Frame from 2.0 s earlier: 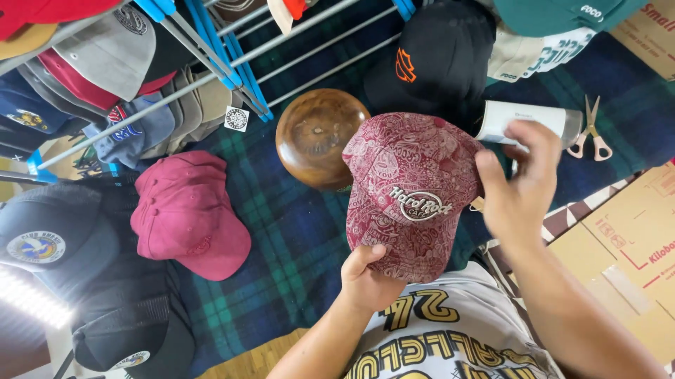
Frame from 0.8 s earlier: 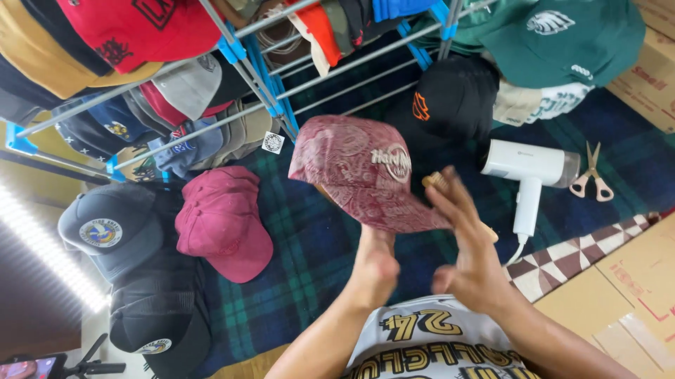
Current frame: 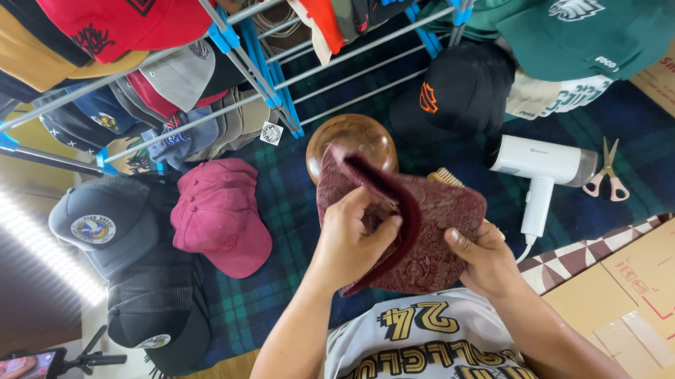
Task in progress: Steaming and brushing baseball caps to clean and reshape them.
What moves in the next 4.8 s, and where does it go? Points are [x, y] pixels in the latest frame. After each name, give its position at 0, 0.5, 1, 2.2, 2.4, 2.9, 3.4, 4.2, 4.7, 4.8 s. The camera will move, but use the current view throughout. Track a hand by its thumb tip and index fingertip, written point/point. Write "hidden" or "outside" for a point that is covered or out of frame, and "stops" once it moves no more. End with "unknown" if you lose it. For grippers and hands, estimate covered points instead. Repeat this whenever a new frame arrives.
maroon paisley Hard Rock Cafe cap: [406, 223] [400, 192] [404, 187] [353, 167] [354, 168] [353, 169] [352, 170] [351, 168] stops
left hand: [395, 219]/[390, 213] [288, 179]/[270, 165] [322, 164]/[303, 158] [307, 172]/[303, 140] [297, 148]/[301, 123] [304, 129]/[327, 115] [314, 112]/[336, 105] [287, 129]/[305, 113] [306, 181]/[299, 139] [310, 184]/[301, 141]
right hand: [440, 222]/[437, 226] [480, 200]/[469, 182] [482, 206]/[474, 185] [368, 237]/[360, 220] [390, 173]/[391, 144] [385, 122]/[364, 112] [381, 112]/[354, 100] [389, 142]/[372, 111] [373, 187]/[383, 118] [373, 190]/[385, 119]

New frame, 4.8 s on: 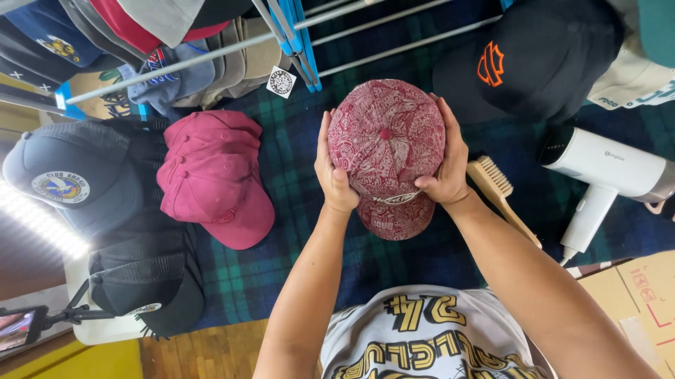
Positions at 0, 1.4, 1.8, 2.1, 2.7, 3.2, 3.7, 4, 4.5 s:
white handheld garment steamer: [610, 168] [610, 168] [610, 168] [610, 168] [610, 168] [619, 178] [570, 161] [543, 106] [461, 53]
left hand: [337, 177]/[326, 111] [325, 95]/[361, 77] [324, 159]/[330, 109] [334, 155]/[332, 110] [451, 163]/[453, 114] [450, 160]/[439, 107] [347, 189]/[322, 136] [344, 207]/[324, 160] [347, 207]/[334, 160]
right hand: [413, 192]/[441, 98] [414, 104]/[392, 77] [439, 142]/[418, 87] [441, 144]/[422, 87] [585, 202]/[625, 206] [577, 218]/[592, 211] [548, 206]/[545, 208] [514, 166]/[516, 165] [461, 103]/[488, 99]

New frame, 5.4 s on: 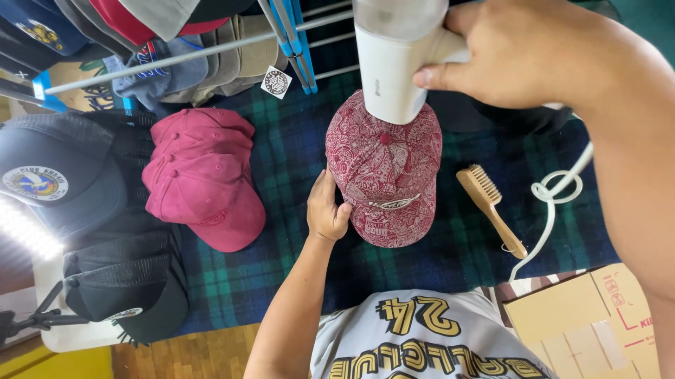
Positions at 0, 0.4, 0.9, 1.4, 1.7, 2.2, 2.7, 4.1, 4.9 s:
white handheld garment steamer: [399, 53] [401, 58] [491, 56] [491, 76] [533, 98] [511, 156] [506, 104] [485, 97] [324, 66]
left hand: [348, 205]/[336, 160] [349, 203]/[340, 159] [350, 204]/[342, 160] [350, 203]/[347, 168] [350, 203]/[348, 170] [350, 205]/[351, 176] [349, 206]/[352, 175] [346, 207]/[337, 161] [346, 205]/[329, 160]
right hand: [425, 79]/[442, 40] [431, 88]/[446, 49] [495, 92]/[510, 96] [481, 135]/[493, 104] [518, 134]/[514, 142] [499, 178]/[486, 188] [499, 133]/[494, 138] [478, 146]/[492, 148] [337, 65]/[379, 59]

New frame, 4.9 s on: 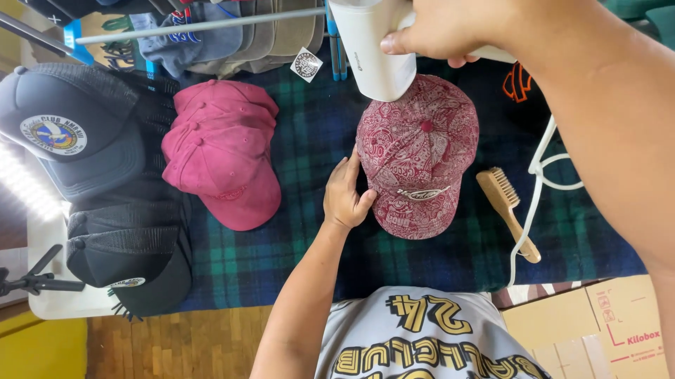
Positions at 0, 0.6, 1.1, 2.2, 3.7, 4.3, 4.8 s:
white handheld garment steamer: [378, 44] [379, 55] [401, 58] [356, 58] [527, 152] [497, 229] [483, 255]
right hand: [389, 45]/[430, 45] [411, 84]/[435, 44] [430, 75]/[424, 26] [380, 83]/[410, 49] [527, 175]/[512, 181] [491, 250]/[486, 263] [484, 255]/[486, 256]

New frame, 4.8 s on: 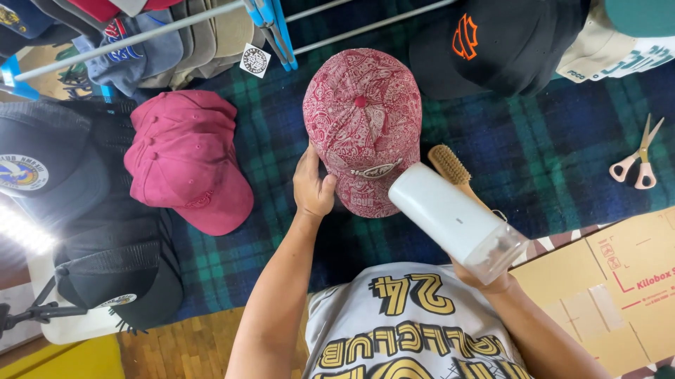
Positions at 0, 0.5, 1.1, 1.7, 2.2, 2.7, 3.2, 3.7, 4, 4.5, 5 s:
white handheld garment steamer: [456, 221] [453, 186] [447, 216] [337, 226] [440, 220] [487, 170] [500, 108] [504, 109] [483, 129] [493, 96] [488, 118]
left hand: [334, 176]/[313, 130] [334, 174]/[314, 129] [333, 177]/[311, 132] [299, 160]/[316, 140] [307, 162]/[320, 141] [315, 161]/[323, 139] [315, 162]/[325, 141] [315, 164]/[321, 142] [316, 166]/[320, 142] [323, 164]/[326, 141] [323, 165]/[325, 141]
right hand: [456, 221]/[460, 222] [453, 197]/[461, 190] [441, 239]/[454, 224] [373, 250]/[374, 221] [448, 251]/[467, 247] [469, 194]/[459, 201] [494, 138]/[484, 142] [501, 141]/[490, 146] [471, 169]/[488, 119] [497, 118]/[483, 131] [489, 138]/[479, 145]

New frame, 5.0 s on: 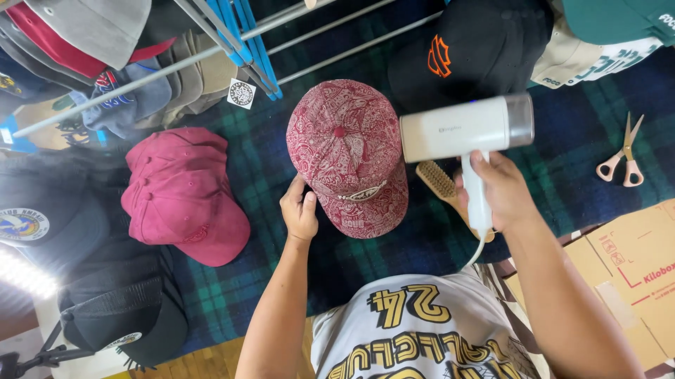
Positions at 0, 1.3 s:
white handheld garment steamer: [467, 133] [357, 262]
right hand: [470, 153]/[462, 159] [396, 280]/[389, 250]

